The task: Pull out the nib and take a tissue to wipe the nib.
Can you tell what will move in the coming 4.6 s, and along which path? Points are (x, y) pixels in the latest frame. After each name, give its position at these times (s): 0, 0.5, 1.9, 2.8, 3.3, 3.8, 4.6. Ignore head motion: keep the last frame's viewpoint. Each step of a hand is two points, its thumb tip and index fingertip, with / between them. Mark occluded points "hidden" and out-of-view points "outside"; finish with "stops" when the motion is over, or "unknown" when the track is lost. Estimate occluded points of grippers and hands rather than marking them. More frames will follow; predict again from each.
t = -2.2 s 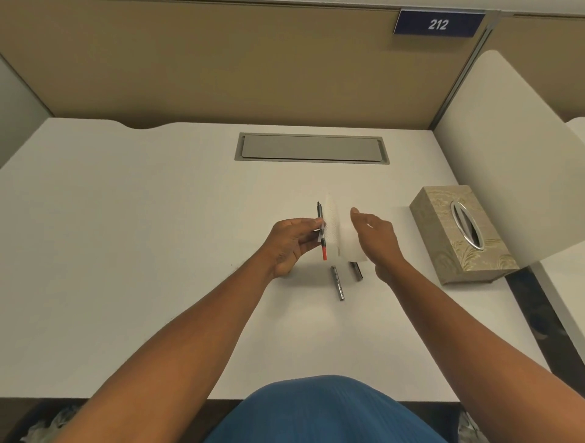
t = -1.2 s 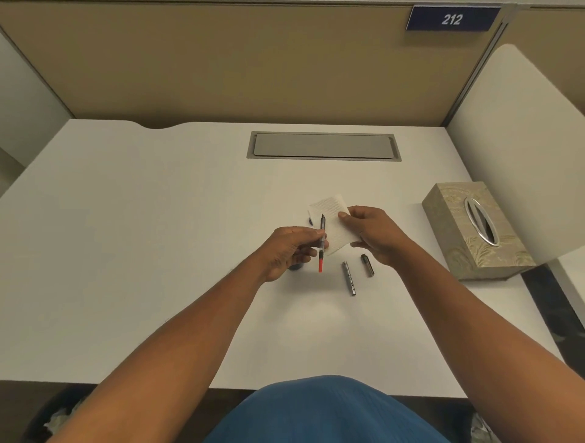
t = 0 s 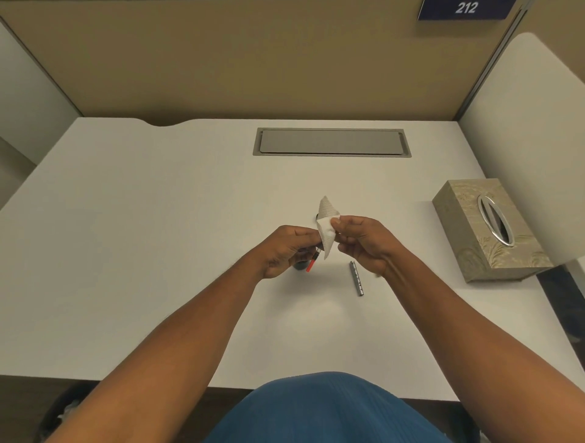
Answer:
white tissue: (326, 225) (341, 225) (319, 220) (331, 229) (318, 228) (313, 222) (318, 224)
pen nib section with red-tipped ink converter: (318, 248) (318, 238) (310, 246) (310, 241) (300, 244) (302, 245) (303, 248)
left hand: (321, 238)/(327, 242) (317, 234)/(324, 237) (313, 239)/(317, 243) (310, 238)/(315, 240) (303, 240)/(306, 242) (304, 240)/(308, 242) (310, 240)/(311, 245)
right hand: (331, 222)/(328, 224) (348, 216)/(353, 226) (329, 224)/(318, 220) (332, 225)/(332, 228) (324, 224)/(317, 225) (320, 227)/(313, 222) (322, 221)/(319, 227)

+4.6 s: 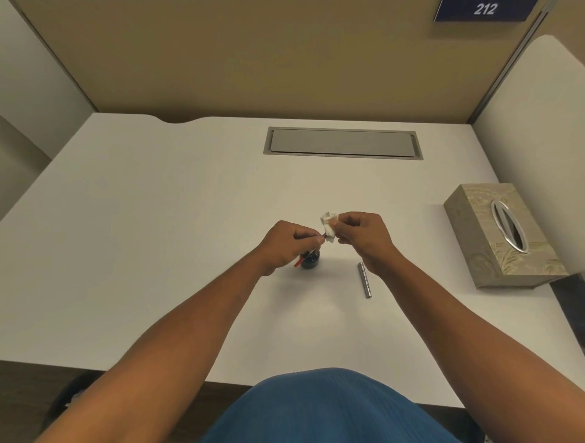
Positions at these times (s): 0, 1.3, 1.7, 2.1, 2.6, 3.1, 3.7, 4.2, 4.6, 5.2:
pen nib section with red-tipped ink converter: (313, 248) (326, 243) (325, 244) (322, 244) (319, 243) (318, 242) (314, 246) (315, 239) (311, 241) (314, 247)
right hand: (332, 221)/(329, 227) (344, 228)/(332, 222) (340, 231)/(331, 220) (338, 240)/(325, 226) (335, 233)/(327, 235) (337, 229)/(325, 235) (329, 228)/(325, 235) (330, 229)/(327, 238) (338, 227)/(336, 232) (330, 225)/(328, 236)

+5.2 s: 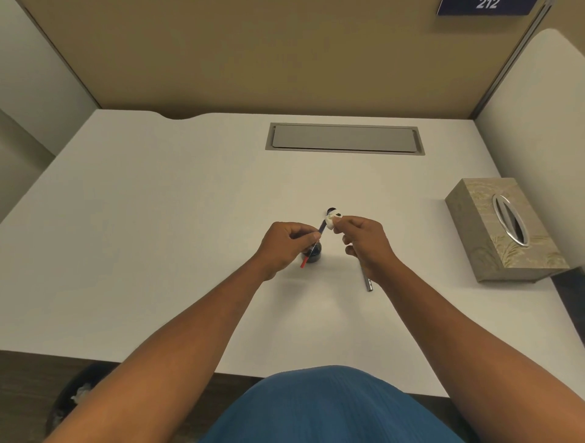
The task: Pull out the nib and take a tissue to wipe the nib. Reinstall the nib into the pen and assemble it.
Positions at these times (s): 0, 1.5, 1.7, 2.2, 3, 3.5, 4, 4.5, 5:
white tissue: (333, 218) (338, 233) (340, 234) (336, 221) (324, 209) (317, 200) (335, 209) (328, 206) (329, 207)
pen nib section with red-tipped ink converter: (315, 240) (324, 244) (326, 246) (323, 240) (322, 228) (321, 218) (330, 217) (325, 218) (325, 217)
silver pen barrel: (367, 279) (367, 279) (367, 279) (367, 279) (362, 255) (344, 256) (346, 245) (345, 240) (349, 236)
left hand: (316, 235)/(318, 236) (321, 239)/(329, 241) (325, 241)/(332, 244) (323, 237)/(330, 239) (319, 222)/(324, 223) (318, 214)/(321, 212) (333, 224)/(337, 223) (325, 219)/(328, 218) (326, 221)/(326, 222)
right hand: (332, 219)/(329, 229) (336, 234)/(331, 237) (337, 234)/(328, 238) (361, 240)/(356, 248) (363, 266)/(364, 271) (345, 269)/(346, 270) (348, 256)/(349, 260) (348, 255)/(347, 258) (355, 238)/(354, 245)

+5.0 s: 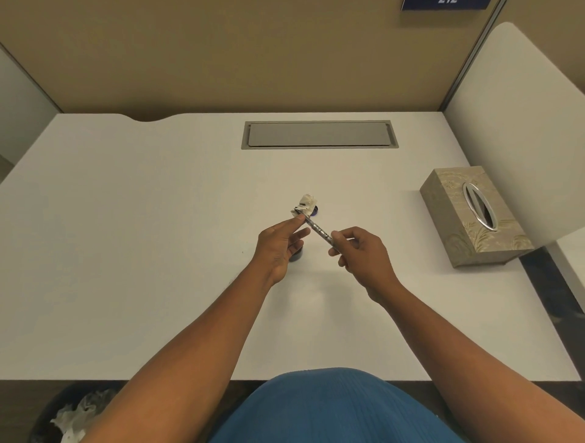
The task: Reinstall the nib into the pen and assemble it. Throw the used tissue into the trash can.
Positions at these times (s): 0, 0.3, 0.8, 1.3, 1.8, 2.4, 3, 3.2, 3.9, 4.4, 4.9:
white tissue: (306, 204) (306, 203) (305, 201) (305, 201) (309, 205) (311, 207) (310, 205) (301, 209) (306, 218) (307, 227) (310, 227)
pen nib section with red-tipped ink converter: (303, 215) (304, 214) (302, 213) (302, 212) (305, 216) (307, 218) (315, 211) (330, 224) (338, 258) stops
silver pen barrel: (322, 233) (324, 233) (320, 235) (317, 231) (317, 232) (323, 235) (330, 238) (341, 246) (348, 273) (349, 275) (352, 285)
left hand: (304, 218)/(305, 219) (305, 216)/(307, 217) (303, 214)/(303, 215) (302, 213)/(302, 215) (306, 218)/(308, 219) (307, 221)/(311, 219) (310, 217)/(311, 218) (302, 220)/(302, 221) (307, 230)/(307, 232) (308, 240)/(308, 240) (310, 241)/(310, 240)
right hand: (334, 233)/(334, 240) (340, 234)/(332, 236) (334, 241)/(329, 244) (323, 241)/(326, 240) (321, 245)/(323, 244) (332, 238)/(323, 251) (333, 240)/(325, 250) (346, 258)/(339, 260) (351, 282)/(356, 287) (351, 281)/(359, 284) (349, 266)/(353, 268)

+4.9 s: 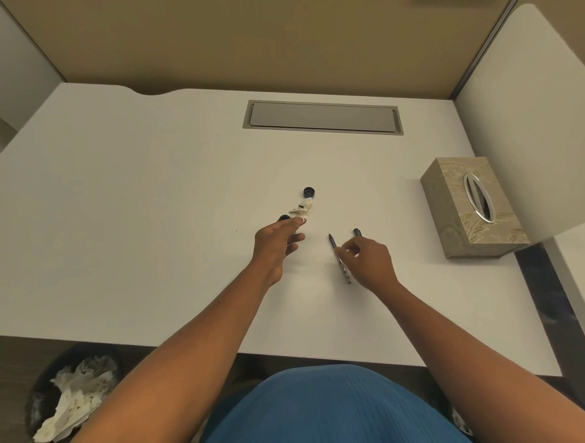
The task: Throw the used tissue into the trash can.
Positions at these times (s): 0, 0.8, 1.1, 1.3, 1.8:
white tissue: (303, 208) (279, 233) (218, 249) (151, 276) outside
left hand: (302, 221)/(302, 221) (269, 249)/(273, 247) (171, 276)/(176, 274) (89, 316)/(104, 311) outside
right hand: (340, 249)/(344, 252) (289, 231)/(289, 238) (230, 244)/(230, 249) (163, 268)/(164, 275) outside

